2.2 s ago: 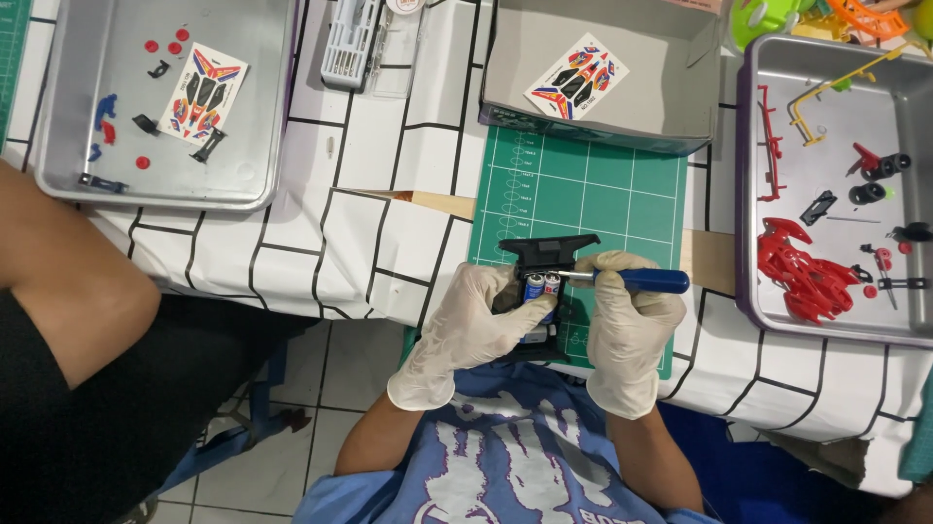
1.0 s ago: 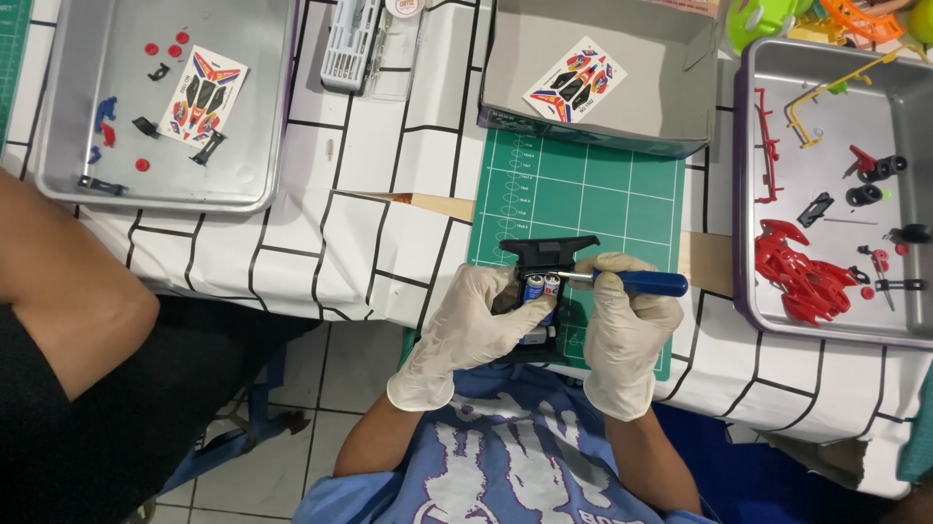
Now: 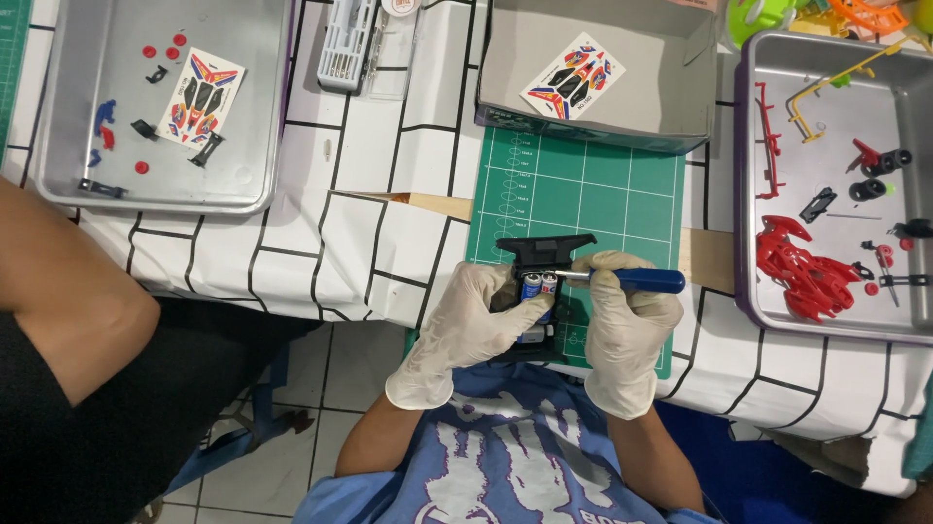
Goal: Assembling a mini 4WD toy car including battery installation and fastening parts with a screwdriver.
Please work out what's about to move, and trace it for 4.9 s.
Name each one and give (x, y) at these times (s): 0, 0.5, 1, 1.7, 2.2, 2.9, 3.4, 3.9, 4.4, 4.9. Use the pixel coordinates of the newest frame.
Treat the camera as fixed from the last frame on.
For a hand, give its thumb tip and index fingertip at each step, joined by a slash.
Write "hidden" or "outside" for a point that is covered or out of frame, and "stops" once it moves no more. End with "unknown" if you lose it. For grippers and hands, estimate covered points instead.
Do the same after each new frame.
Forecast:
black toy car chassis: (539, 294) (537, 291) (536, 286) (520, 324) (522, 282) (535, 259) (542, 267) (536, 272) (516, 271) (542, 229)
blue-handled screwdriver: (622, 278) (617, 275) (715, 242) (239, 152) (253, 148) stops
pair of blue and white batteries: (538, 288) (535, 286) (538, 274) (532, 266) (527, 259) (541, 249) (546, 253) (550, 249) (331, 150) (195, 184)
left hand: (539, 301)/(540, 298) (542, 296)/(536, 300) (553, 283)/(492, 299) (494, 296)/(503, 233) (517, 240)/(486, 274) (519, 227)/(503, 278) (522, 225)/(510, 279) (520, 230)/(506, 282) (511, 232)/(508, 282) (541, 256)/(539, 227)
right hand: (600, 265)/(597, 266) (595, 261)/(590, 262) (688, 226)/(676, 214) (267, 115)/(256, 125) (272, 83)/(307, 100) (528, 270)/(528, 226) (533, 266)/(537, 236) (536, 262)/(545, 233) (303, 163)/(315, 128) (188, 176)/(182, 165)

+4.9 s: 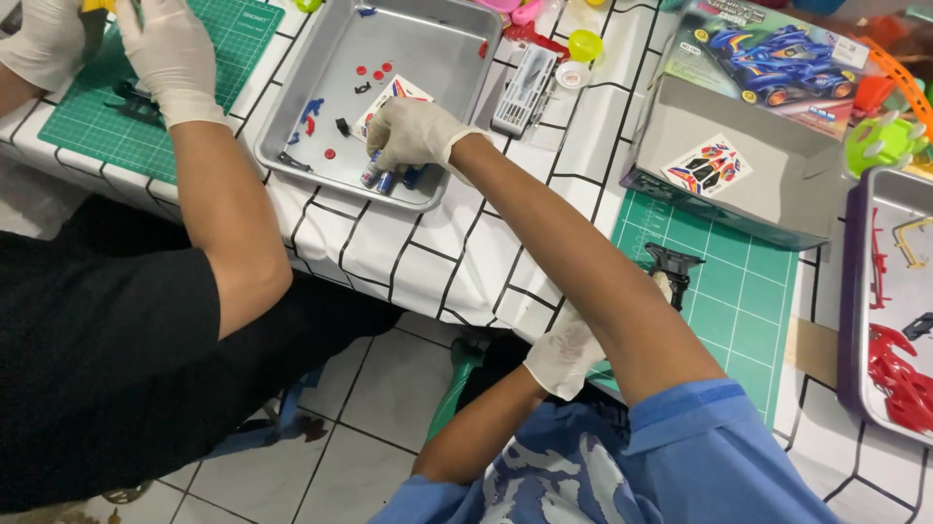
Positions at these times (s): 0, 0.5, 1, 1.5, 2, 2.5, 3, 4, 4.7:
black toy car chassis: (669, 284) (682, 319) (694, 324) (694, 327) (694, 324) stops
pair of blue and white batteries: (379, 178) (403, 181) stops
red car body shell: (901, 381) (901, 381) (901, 381) (901, 381) (901, 381) (912, 371) outside (912, 378) (912, 378)
tiny metal part: hidden hidden hidden hidden hidden hidden hidden outside (760, 296)
left hand: (664, 308)/(665, 282) (675, 276)/(662, 305) (684, 290)/(673, 322) (689, 295)/(676, 329) (688, 285)/(657, 312) (694, 291)/(653, 315) (689, 290)/(651, 316) (685, 289)/(648, 313) (684, 291)/(662, 323)
right hand: (380, 170)/(375, 160) (567, 188)/(552, 146) (720, 319)/(740, 301) (702, 308)/(715, 295) outside (921, 399)/(928, 357) outside outside (762, 304)/(785, 276)

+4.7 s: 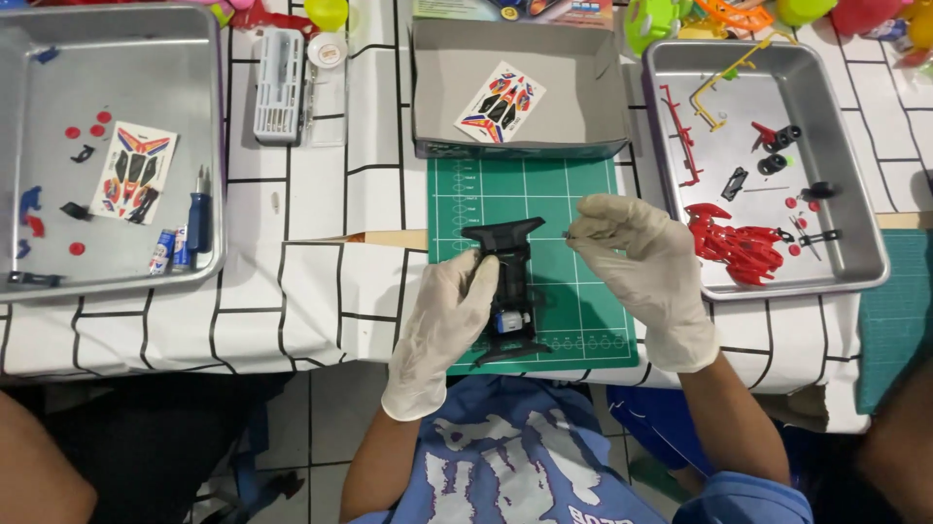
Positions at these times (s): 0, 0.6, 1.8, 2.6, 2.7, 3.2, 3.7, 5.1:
tiny metal part: (569, 236) (522, 250) hidden hidden hidden hidden hidden hidden
left hand: (493, 263)/(482, 305) (492, 264)/(481, 307) (489, 269)/(478, 307) (487, 269)/(485, 301) (488, 270)/(488, 303) (491, 271)/(492, 301) (498, 272)/(505, 287) (503, 264)/(470, 294)
right hand: (572, 243)/(582, 206) (528, 259)/(535, 225) (521, 271)/(517, 230) (519, 273)/(533, 211) (517, 271)/(528, 211) (523, 274)/(527, 220) (511, 271)/(519, 216) (758, 187)/(735, 167)

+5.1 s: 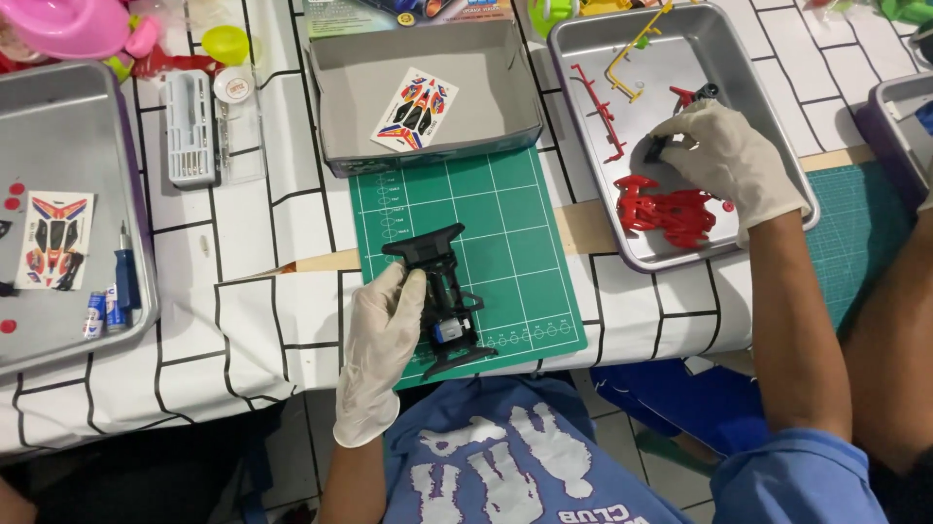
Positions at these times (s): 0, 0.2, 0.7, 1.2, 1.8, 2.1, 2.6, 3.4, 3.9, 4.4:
black toy car chassis: (442, 300) (443, 300) (445, 302) (446, 303) (448, 303) (441, 304) (436, 311) (433, 316) (450, 315) (454, 320)
small flat black plastic cover: (656, 146) (665, 127) (646, 152) (644, 145) (653, 137) (614, 142) (423, 278) (430, 281) (449, 285) (454, 296)
left hand: (421, 273)/(394, 308) (422, 272)/(395, 308) (424, 275)/(393, 311) (418, 282)/(430, 307) (417, 288)/(434, 303) (413, 289)/(419, 314) (417, 300)/(433, 303) (415, 290)/(423, 312) (419, 293)/(429, 307) (425, 298)/(438, 316)
right hand: (675, 153)/(652, 136) (669, 144)/(672, 124) (678, 147)/(670, 110) (654, 161)/(646, 142) (660, 150)/(651, 136) (621, 159)/(618, 135) (444, 277)/(428, 269) (453, 297)/(442, 287) (470, 297)/(474, 270) (476, 296)/(487, 279)

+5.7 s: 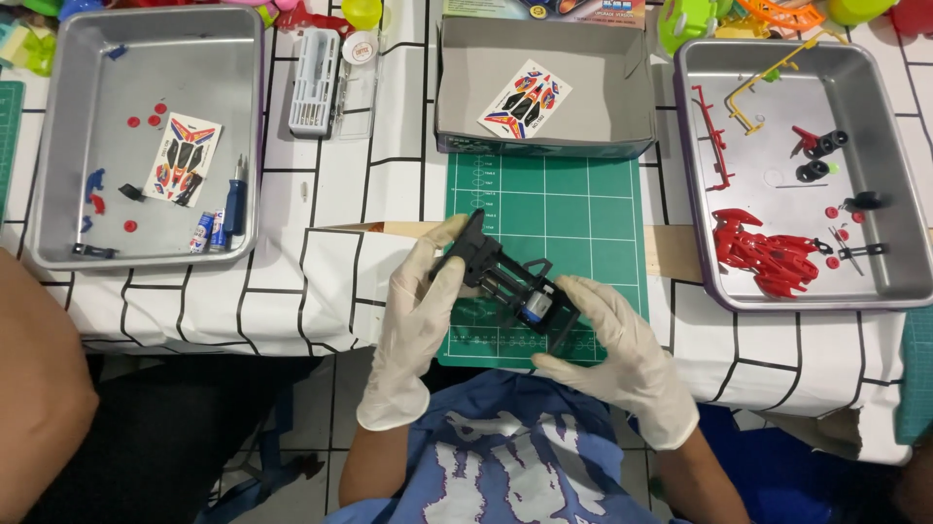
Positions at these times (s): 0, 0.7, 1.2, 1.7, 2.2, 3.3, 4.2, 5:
black toy car chassis: (510, 284) (532, 282) (522, 261) (514, 262) stops
thin metal axle: (800, 185) (800, 185) (800, 185) (800, 185) (816, 182) hidden hidden (526, 412)
black toy wheel: (818, 169) (818, 169) (818, 169) (818, 169) hidden (879, 121) (523, 430) (501, 448)
left hand: (465, 258)/(469, 218) (511, 305)/(502, 225) (513, 297)/(488, 231) (522, 322)/(485, 237) (661, 354)/(647, 258) (871, 143)/(890, 120) (516, 419)/(536, 392) (504, 433)/(502, 407)
right hand: (529, 357)/(559, 275) (562, 351)/(593, 264) (778, 253)/(824, 219) (764, 263)/(790, 219) (816, 184)/(804, 179) (902, 237)/(876, 228) (568, 446)/(541, 433) (529, 425)/(527, 426)

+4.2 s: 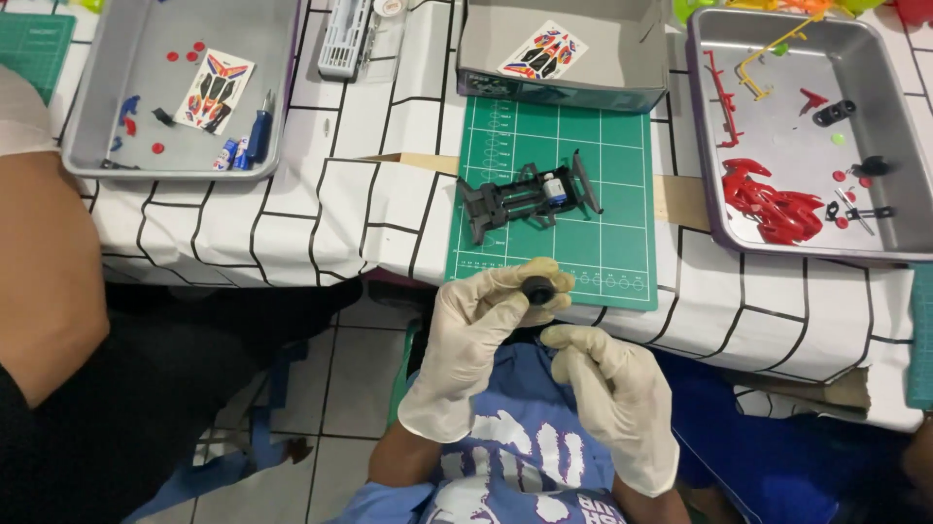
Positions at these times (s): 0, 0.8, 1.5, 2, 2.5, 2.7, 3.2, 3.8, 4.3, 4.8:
thin metal axle: hidden (538, 309) (539, 320) hidden hidden hidden (602, 252) (573, 229) (575, 221) hidden
black toy wheel: (538, 290) (514, 311) (519, 317) (537, 323) (543, 322) (467, 294) (611, 290) (601, 251) hidden hidden
black toy wheel: hidden hidden hidden (549, 342) (575, 342) (587, 342) (606, 308) (625, 274) hidden hidden
left hand: (530, 293)/(551, 274) (516, 314)/(515, 284) (524, 321)/(520, 296) (534, 324)/(536, 302) (538, 321)/(543, 304) (473, 295)/(467, 275) (579, 318)/(548, 276) (540, 227)/(521, 162) (541, 237)/(528, 166) (539, 242)/(531, 161)
right hand: (579, 354)/(551, 341) (541, 323)/(538, 320) (546, 324)/(541, 319) (570, 330)/(565, 313) (559, 336)/(556, 313) (538, 358)/(546, 262) (592, 293)/(606, 270) (583, 260)/(585, 237) (577, 252)/(579, 228) (571, 252)/(571, 223)

